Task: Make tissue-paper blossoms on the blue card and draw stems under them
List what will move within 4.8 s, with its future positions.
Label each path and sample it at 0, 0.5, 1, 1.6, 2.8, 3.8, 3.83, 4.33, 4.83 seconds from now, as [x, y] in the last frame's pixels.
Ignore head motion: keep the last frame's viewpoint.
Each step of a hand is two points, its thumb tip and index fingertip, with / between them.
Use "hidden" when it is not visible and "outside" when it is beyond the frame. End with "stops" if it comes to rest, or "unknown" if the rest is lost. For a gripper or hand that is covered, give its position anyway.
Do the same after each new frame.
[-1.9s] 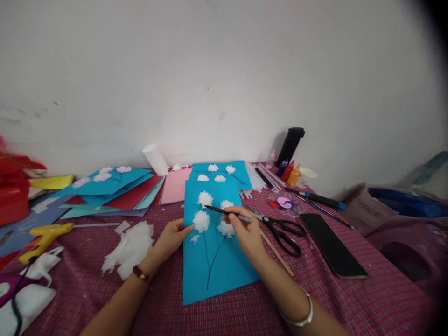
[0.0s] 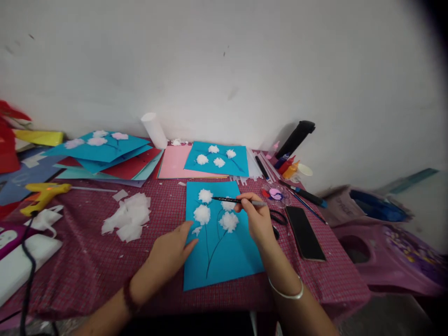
black and grey brush pen: [238, 201] [229, 233] [210, 238] [208, 238] [214, 240] [230, 234] [231, 234] [229, 233] [225, 241]
left hand: [193, 239]/[193, 227] [181, 268]/[186, 271] [183, 269]/[194, 266] [183, 267]/[193, 265] [187, 268]/[192, 265] stops
right hand: [243, 199]/[238, 199] [231, 234]/[226, 231] [208, 238]/[204, 235] [205, 240]/[200, 235] [212, 241]/[207, 236] [230, 234]/[227, 230] [229, 234]/[226, 230] [228, 234]/[224, 230] [227, 241]/[221, 241]

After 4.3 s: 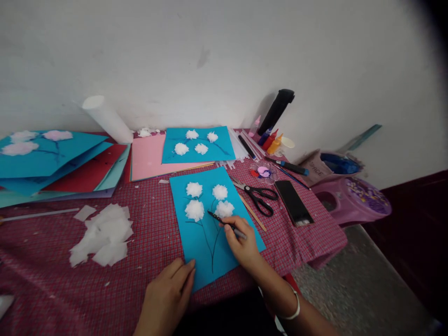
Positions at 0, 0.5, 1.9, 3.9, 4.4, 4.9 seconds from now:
black and grey brush pen: [227, 225] [225, 235] [232, 239] [263, 213] [264, 229] [262, 230]
left hand: [192, 272]/[196, 263] [192, 273]/[195, 264] [98, 291]/[119, 298] [153, 245]/[149, 230] [183, 264]/[175, 246] [193, 251]/[187, 249]
right hand: [227, 226]/[222, 223] [227, 234]/[221, 236] [229, 238]/[226, 237] [261, 215]/[255, 212] [264, 231]/[258, 229] [263, 229]/[256, 229]

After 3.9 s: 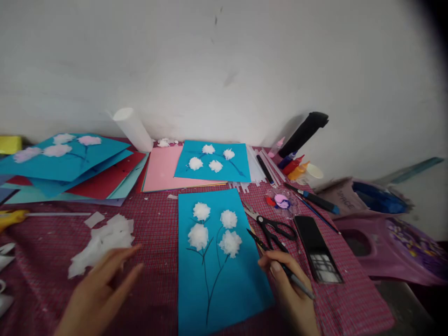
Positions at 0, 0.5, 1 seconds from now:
black and grey brush pen: [277, 262] [276, 281] [273, 283]
left hand: [148, 273]/[148, 253] [175, 305]/[171, 276] [187, 296]/[183, 286]
right hand: [274, 264]/[267, 258] [275, 284]/[268, 278] [275, 284]/[266, 279]

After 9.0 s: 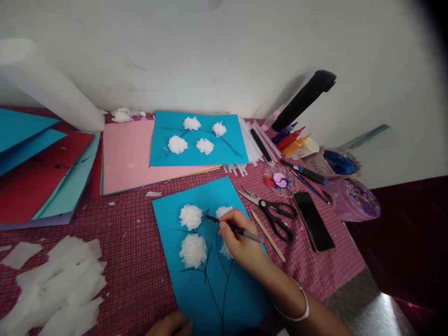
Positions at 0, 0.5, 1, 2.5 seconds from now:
black and grey brush pen: [232, 228] [246, 229] [278, 242] [209, 236]
right hand: [221, 224]/[221, 226] [234, 224]/[235, 225] [272, 241]/[265, 237] [202, 234]/[201, 242]

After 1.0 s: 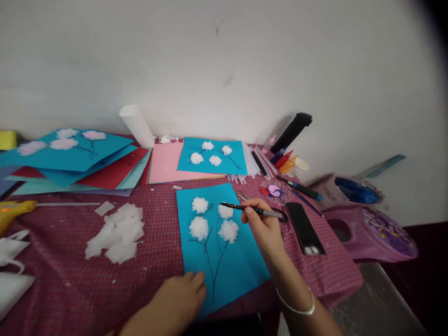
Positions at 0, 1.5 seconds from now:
black and grey brush pen: [251, 209] [211, 213]
left hand: [194, 292]/[199, 297] [226, 275]/[230, 283]
right hand: [246, 207]/[244, 207] [206, 211]/[205, 217]

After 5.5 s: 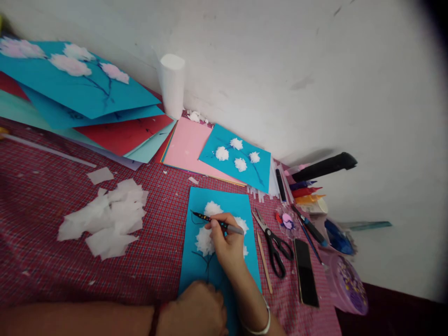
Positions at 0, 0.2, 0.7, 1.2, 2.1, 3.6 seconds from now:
black and grey brush pen: [218, 223] [220, 225] [226, 226] stops
right hand: [214, 221]/[212, 221] [216, 221]/[213, 223] [224, 223]/[221, 229] [223, 223]/[219, 227] [224, 223]/[221, 228] [220, 224]/[216, 227]

